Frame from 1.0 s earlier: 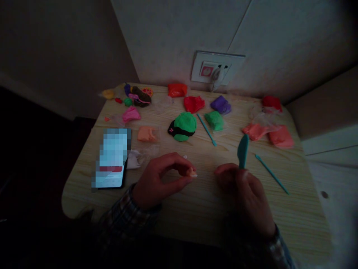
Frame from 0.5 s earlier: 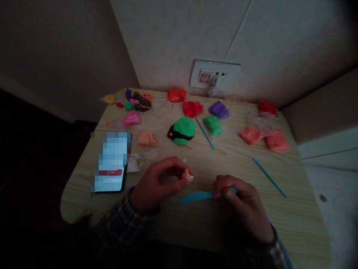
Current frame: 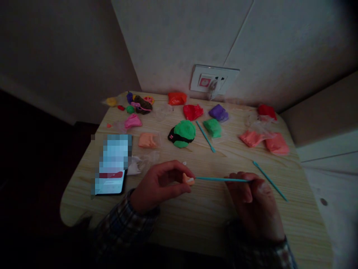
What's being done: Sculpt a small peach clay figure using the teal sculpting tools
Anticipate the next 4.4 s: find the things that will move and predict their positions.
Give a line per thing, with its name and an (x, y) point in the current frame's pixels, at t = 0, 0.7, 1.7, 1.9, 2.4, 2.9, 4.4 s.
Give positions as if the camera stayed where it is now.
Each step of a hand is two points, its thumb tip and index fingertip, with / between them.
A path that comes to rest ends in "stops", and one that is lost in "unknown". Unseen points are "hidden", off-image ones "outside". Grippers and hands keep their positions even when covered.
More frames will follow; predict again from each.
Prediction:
teal plastic sculpting knife: (225, 180) (221, 187) (220, 188) (220, 189) (232, 189) (236, 178) (221, 167)
small peach clay figure: (188, 179) (195, 193) (194, 194) (194, 193) (194, 191) (191, 189) (176, 167)
left hand: (194, 191)/(191, 180) (199, 206)/(196, 196) (199, 207)/(197, 196) (198, 206)/(196, 197) (198, 202)/(197, 196) (197, 201)/(196, 194) (175, 168)/(182, 168)
right hand: (257, 181)/(243, 177) (244, 178)/(234, 184) (246, 180)/(235, 186) (244, 180)/(234, 188) (263, 182)/(253, 190) (263, 180)/(254, 187) (196, 164)/(191, 165)

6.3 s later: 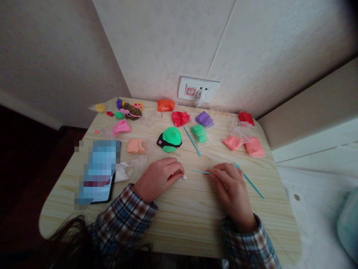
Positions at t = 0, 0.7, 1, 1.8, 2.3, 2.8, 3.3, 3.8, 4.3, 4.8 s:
teal plastic sculpting knife: (210, 173) (198, 176) (198, 175) (198, 179) (214, 168) (198, 166) (203, 167) (198, 165) (199, 167) (192, 164)
left hand: (181, 174)/(183, 177) (182, 175)/(183, 177) (181, 175)/(182, 177) (184, 177)/(184, 179) (182, 178)/(182, 179) (184, 173)/(183, 174) (184, 174)/(182, 174) (188, 179)/(183, 183) (187, 175)/(185, 177) (187, 178)/(183, 180)
right hand: (211, 175)/(204, 175) (206, 177)/(199, 181) (205, 176)/(198, 180) (206, 179)/(199, 182) (216, 170)/(212, 171) (192, 178)/(188, 169) (200, 169)/(193, 165) (188, 181)/(187, 183) (202, 168)/(196, 168) (188, 182)/(184, 176)

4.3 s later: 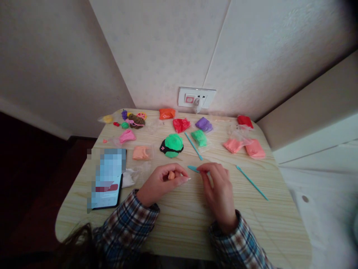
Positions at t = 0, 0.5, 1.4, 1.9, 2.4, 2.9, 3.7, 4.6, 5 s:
teal plastic sculpting knife: (200, 170) (193, 168) (196, 169) (203, 172) (204, 172) (211, 172) (201, 170) stops
small peach clay figure: (171, 176) (172, 177) (173, 179) (173, 179) (172, 177) (174, 176) (177, 171) (184, 177) (185, 176)
small white clay piece: (189, 179) (189, 181) (190, 184) (208, 182) hidden hidden hidden hidden hidden
left hand: (188, 178)/(187, 181) (189, 182)/(186, 184) (190, 186)/(189, 185) (193, 187)/(186, 188) (192, 186)/(186, 182) (196, 191)/(183, 178) (185, 179)/(188, 172) (186, 181)/(191, 177) (186, 179)/(189, 174)
right hand: (203, 172)/(197, 172) (190, 185)/(186, 179) (192, 185)/(189, 183) (208, 173)/(207, 175) (201, 175)/(197, 174) (190, 188)/(190, 190) (196, 177)/(196, 179) (190, 181)/(189, 182) (190, 180)/(190, 181)

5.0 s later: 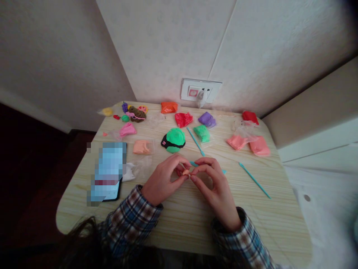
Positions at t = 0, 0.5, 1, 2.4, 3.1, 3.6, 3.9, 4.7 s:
small peach clay figure: (186, 172) (187, 174) (187, 174) (186, 178) (188, 181) (192, 181) (193, 180) (191, 178)
left hand: (187, 174)/(191, 169) (188, 175)/(193, 172) (188, 176)/(194, 173) (190, 183)/(190, 171) (192, 188)/(191, 170) (194, 192)/(191, 171) (194, 186)/(190, 173) (193, 187)/(192, 177)
right hand: (192, 175)/(191, 177) (191, 176)/(191, 178) (190, 176)/(191, 180) (200, 174)/(203, 180) (195, 187)/(190, 178) (194, 184)/(191, 179) stops

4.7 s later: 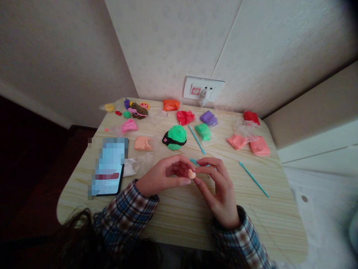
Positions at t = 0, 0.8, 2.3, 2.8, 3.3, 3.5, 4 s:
teal plastic sculpting knife: (205, 165) (200, 164) (205, 168) (207, 170) (207, 171) (209, 172) (206, 170)
small peach clay figure: (192, 174) (191, 176) (178, 174) stops
left hand: (194, 182)/(193, 173) (197, 184)/(189, 175) (179, 174)/(180, 172) (179, 175)/(180, 174) (155, 157)/(157, 149) (145, 155)/(142, 138) (145, 154)/(143, 140)
right hand: (196, 178)/(192, 175) (198, 178)/(197, 174) (213, 169)/(207, 165) (218, 168)/(210, 166) (220, 170)/(211, 168) (220, 171)/(212, 168) (215, 171)/(209, 170)

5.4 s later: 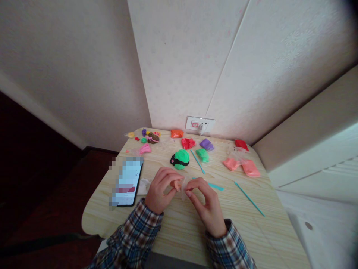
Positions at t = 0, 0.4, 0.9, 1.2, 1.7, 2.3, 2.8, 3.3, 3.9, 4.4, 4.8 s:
clear bag of peach clay: (178, 185) (181, 187) (184, 190) (189, 180) (196, 182) (196, 181) (195, 182) (196, 182) (203, 185) (192, 198) (187, 192)
left hand: (179, 182)/(184, 180) (180, 186)/(187, 181) (181, 187)/(190, 183) (180, 192)/(187, 181) (186, 194)/(192, 189) (186, 191)/(193, 193) (187, 192)/(194, 193) (188, 192)/(190, 195) (194, 211)/(197, 178) (196, 207)/(192, 188) (188, 197)/(185, 188)
right hand: (187, 191)/(186, 194) (187, 192)/(187, 194) (187, 193)/(185, 196) (192, 197)/(188, 199) (194, 197)/(189, 199) (194, 196)/(190, 197) (195, 192)/(194, 199) (192, 196)/(190, 205) (207, 199)/(199, 199) (203, 199)/(202, 213) (199, 192)/(198, 197)

